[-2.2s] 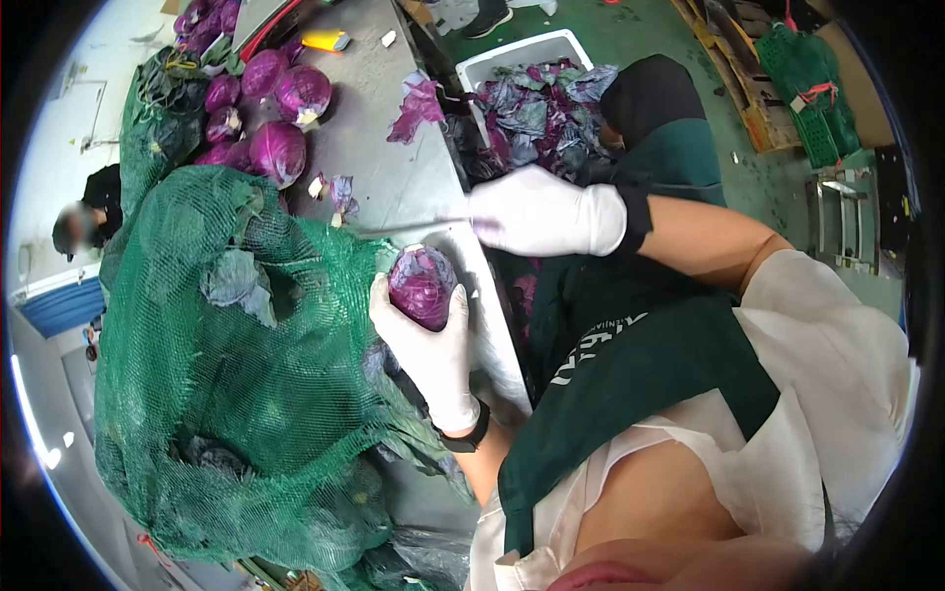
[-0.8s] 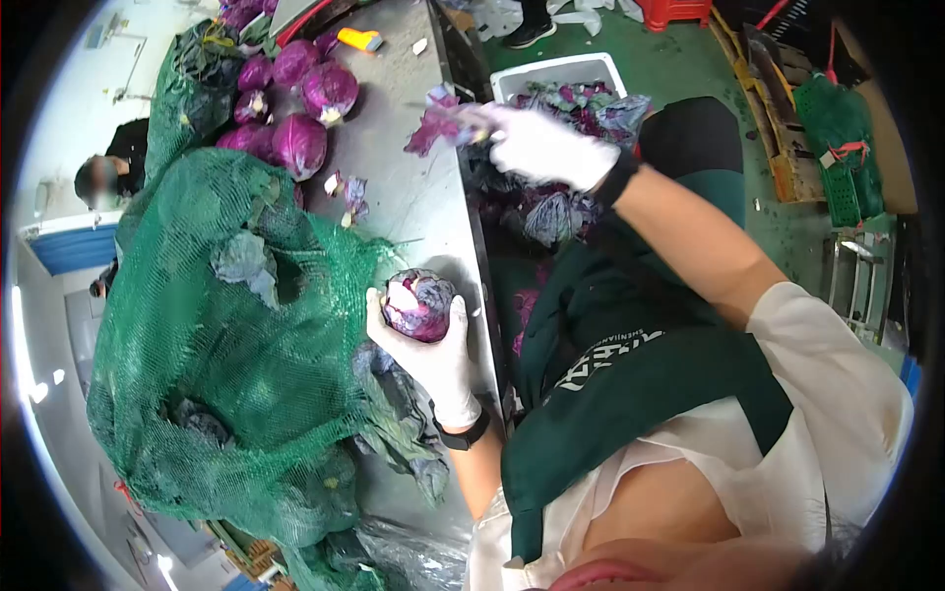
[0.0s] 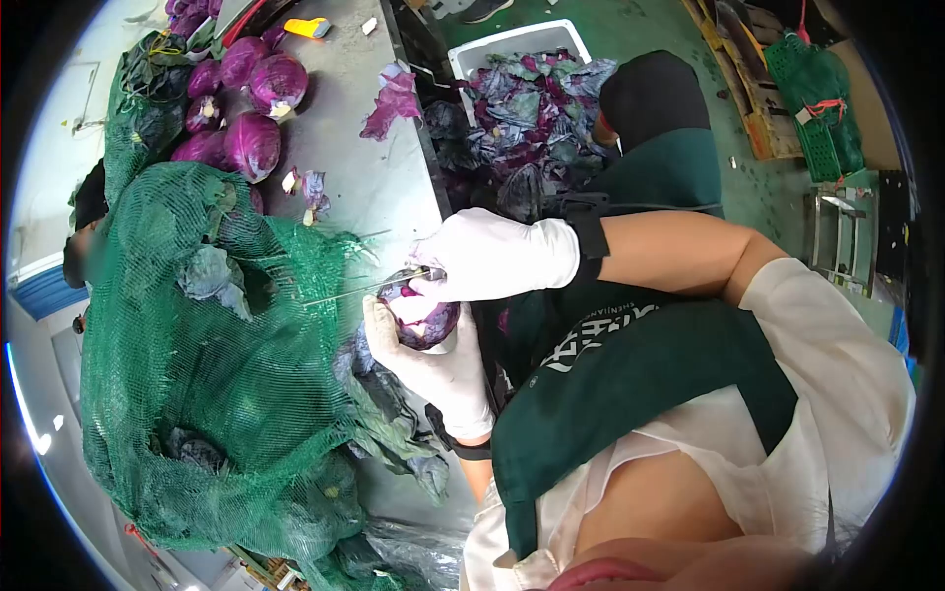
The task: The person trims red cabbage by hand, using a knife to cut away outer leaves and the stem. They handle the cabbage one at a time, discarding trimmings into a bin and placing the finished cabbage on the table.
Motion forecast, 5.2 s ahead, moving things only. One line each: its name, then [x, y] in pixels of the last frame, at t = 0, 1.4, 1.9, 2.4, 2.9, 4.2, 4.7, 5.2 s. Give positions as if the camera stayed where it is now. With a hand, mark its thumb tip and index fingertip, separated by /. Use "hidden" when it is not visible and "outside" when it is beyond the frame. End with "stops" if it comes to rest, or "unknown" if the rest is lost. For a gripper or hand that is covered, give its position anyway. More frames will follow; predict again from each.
knife: [376, 287] [427, 180] [353, 279] [355, 267] [427, 284] [393, 296] [409, 267] [409, 268]
red cabbage: [418, 312] [395, 309] [415, 306] [414, 302] [416, 303] [411, 320] [400, 313] [408, 313]
left hand: [459, 299]/[375, 304] [428, 329]/[347, 316] [452, 317]/[373, 298] [456, 319]/[373, 298] [459, 309]/[371, 296] [455, 323]/[369, 307] [449, 333]/[363, 292] [452, 325]/[366, 292]
right hand: [423, 287]/[442, 271] [438, 194]/[444, 169] [414, 276]/[406, 260] [404, 260]/[401, 249] [472, 288]/[416, 251] [441, 314]/[412, 285] [453, 280]/[448, 275] [427, 290]/[422, 270]

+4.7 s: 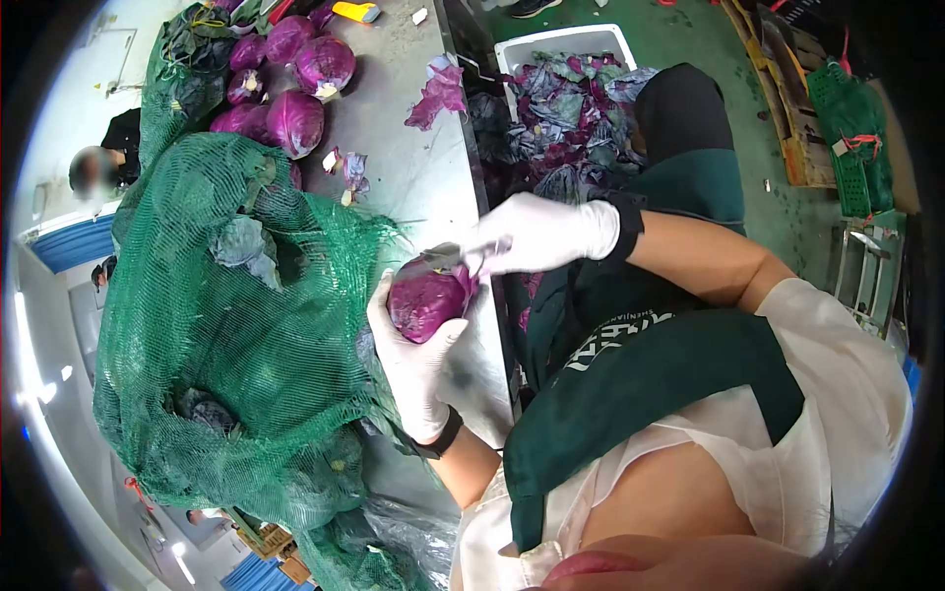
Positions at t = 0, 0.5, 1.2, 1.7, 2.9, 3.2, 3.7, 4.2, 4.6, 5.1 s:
knife: [443, 257] [443, 258] [426, 181] [494, 95] [434, 282] [477, 124] [468, 146] [437, 244] [460, 243] [440, 154]
red cabbage: [430, 300] [437, 300] [411, 298] [403, 272] [431, 231] [438, 213] [423, 210] [440, 271] [448, 264] [455, 277]
left hand: [475, 325]/[396, 276] [478, 317]/[399, 277] [453, 346]/[354, 282] [398, 339]/[374, 263] [419, 260]/[390, 223] [375, 244]/[435, 197] [357, 265]/[429, 197] [487, 271]/[392, 257] [494, 261]/[398, 251] [500, 289]/[411, 262]
right hand: [485, 274]/[480, 269] [458, 280]/[455, 261] [468, 207]/[458, 171] [532, 134]/[513, 122] [501, 231]/[486, 221] [528, 151]/[517, 123] [488, 199]/[453, 131] [486, 249]/[439, 212] [499, 249]/[446, 221] [475, 168]/[480, 159]

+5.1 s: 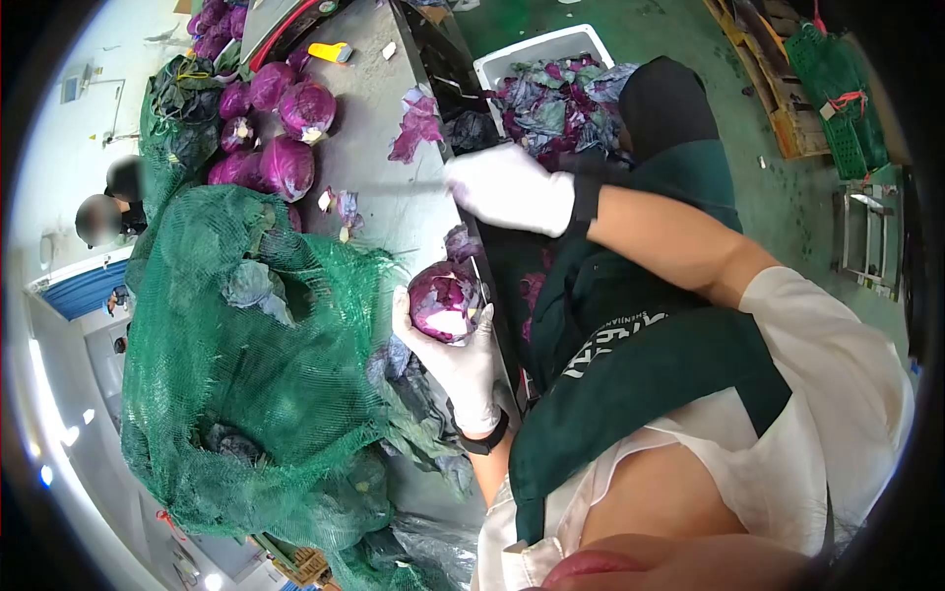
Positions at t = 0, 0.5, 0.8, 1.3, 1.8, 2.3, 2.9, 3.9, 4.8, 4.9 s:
knife: [421, 186] [425, 323] [434, 335] [440, 164] [380, 271] [393, 270] [428, 230] [439, 161] [430, 136] [446, 174]
red cabbage: [447, 301] [449, 299] [453, 295] [448, 304] [449, 308] [451, 308] [430, 307] [447, 219] [436, 259] [435, 260]
left hand: [492, 308]/[404, 292] [488, 312]/[401, 276] [483, 311]/[404, 273] [486, 325]/[402, 283] [482, 326]/[416, 285] [481, 327]/[433, 288] [472, 326]/[382, 294] [487, 241]/[387, 196] [466, 259]/[392, 240] [466, 265]/[391, 248]
right hand: [455, 196]/[460, 186] [464, 293]/[451, 278] [475, 287]/[481, 281] [470, 176]/[481, 164] [457, 276]/[411, 269] [459, 277]/[417, 265] [481, 264]/[470, 269] [483, 230]/[444, 189] [469, 175]/[448, 170] [456, 195]/[430, 176]

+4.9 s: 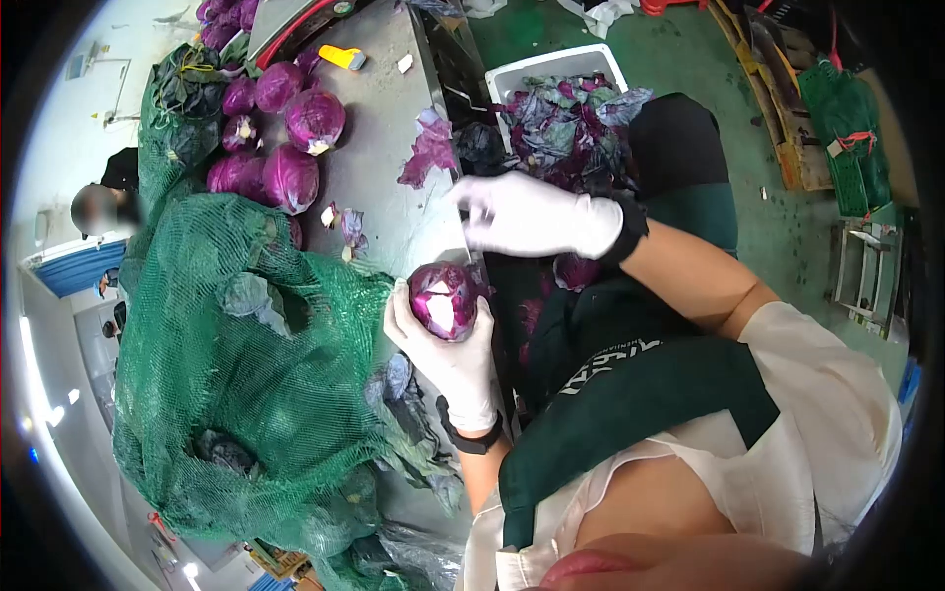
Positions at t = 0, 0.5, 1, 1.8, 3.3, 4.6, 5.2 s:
knife: [461, 211] [486, 242] [484, 195] [447, 341] [434, 349] [529, 240] [480, 318]
red cabbage: [444, 300] [460, 316] [456, 340] [459, 356] [470, 344] [460, 320] [486, 339]
left hand: [474, 305]/[401, 286] [493, 323]/[417, 299] [496, 345]/[415, 322] [503, 386]/[410, 315] [512, 383]/[425, 299] [477, 361]/[407, 293] [431, 368]/[450, 301]
right hand: [469, 235]/[443, 212] [483, 283]/[482, 242] [515, 225]/[498, 213] [515, 326]/[435, 295] [509, 352]/[490, 319] [575, 274]/[579, 258] [549, 331]/[513, 302]

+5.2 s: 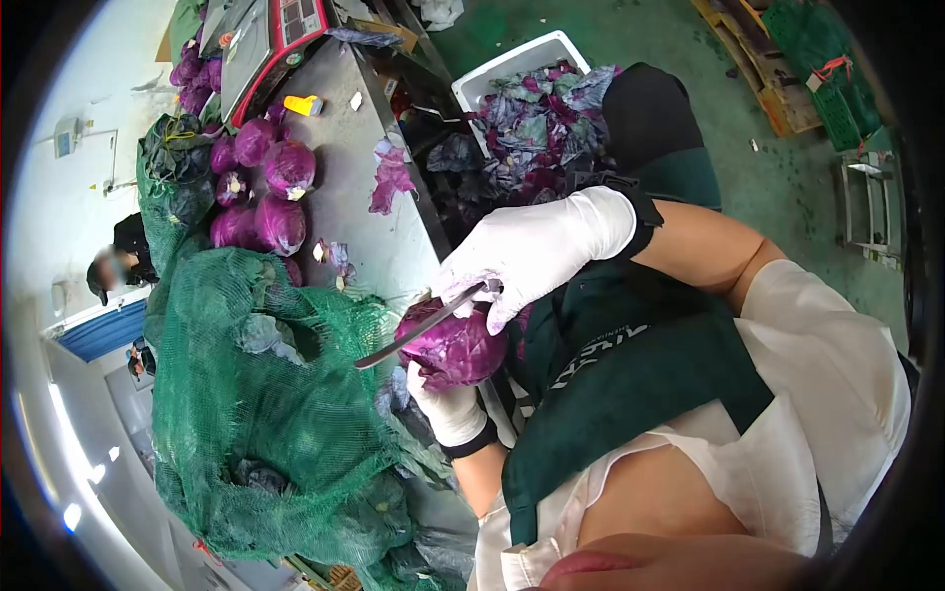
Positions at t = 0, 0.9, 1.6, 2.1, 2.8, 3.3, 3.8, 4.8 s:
knife: [428, 324] [455, 295] [416, 256] [436, 316] [449, 196] [464, 125] [501, 157] [501, 195]
red cabbage: [452, 341] [416, 317] [419, 309] [409, 305] [408, 292] [377, 276] [277, 221] [279, 223]
left hand: [404, 373]/[415, 312] [374, 353]/[384, 303] [408, 340]/[377, 306] [387, 344]/[381, 301] [361, 332]/[392, 275] [330, 304]/[360, 258] [235, 224]/[245, 210] [232, 321]/[220, 319]
right hand: [496, 326]/[457, 305] [520, 303]/[515, 281] [482, 281]/[450, 247] [493, 314]/[480, 295] [506, 242]/[503, 241] [521, 160]/[504, 128] [532, 166]/[526, 153] [535, 200]/[508, 188]

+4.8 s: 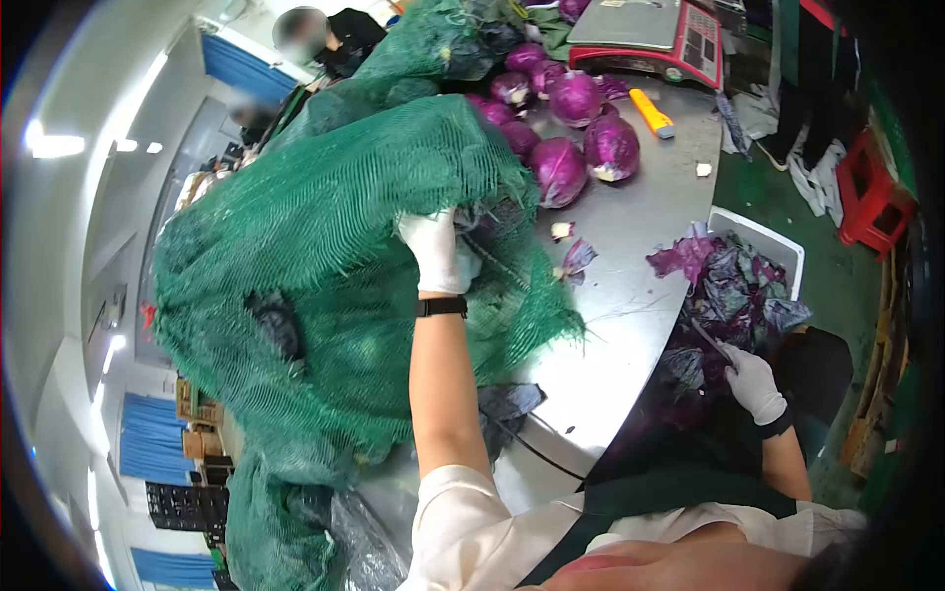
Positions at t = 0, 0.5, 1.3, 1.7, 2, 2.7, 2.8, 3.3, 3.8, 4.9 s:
knife: [713, 343] [716, 351] [675, 365] [688, 382] [688, 384] [512, 440] [543, 360] [612, 235] [650, 349] [631, 341]
red cabbage with gray-green outer leaves: [487, 236] [533, 328] [556, 327] [509, 356] [525, 376] [591, 350] [619, 354] [635, 362] [623, 373] [635, 371]
large blue-purple cabbage leaf: hidden hidden hidden hidden hidden hidden hidden [665, 259] [660, 294] [660, 294]
left hand: [444, 195]/[424, 178] [530, 320]/[506, 308] [559, 307]/[561, 295] [498, 396]/[485, 334] [510, 412]/[494, 352] [587, 391]/[570, 363] [623, 394]/[607, 356] [646, 384]/[621, 332] [636, 393]/[600, 347] [631, 386]/[619, 340]
right hand: [728, 370]/[722, 344] [735, 378]/[730, 366] [697, 403]/[697, 387] [701, 413]/[703, 394] [701, 417]/[703, 394] [580, 448]/[566, 423] [589, 406]/[582, 384] [625, 280]/[630, 271] [670, 380]/[675, 371] [664, 374]/[670, 337]

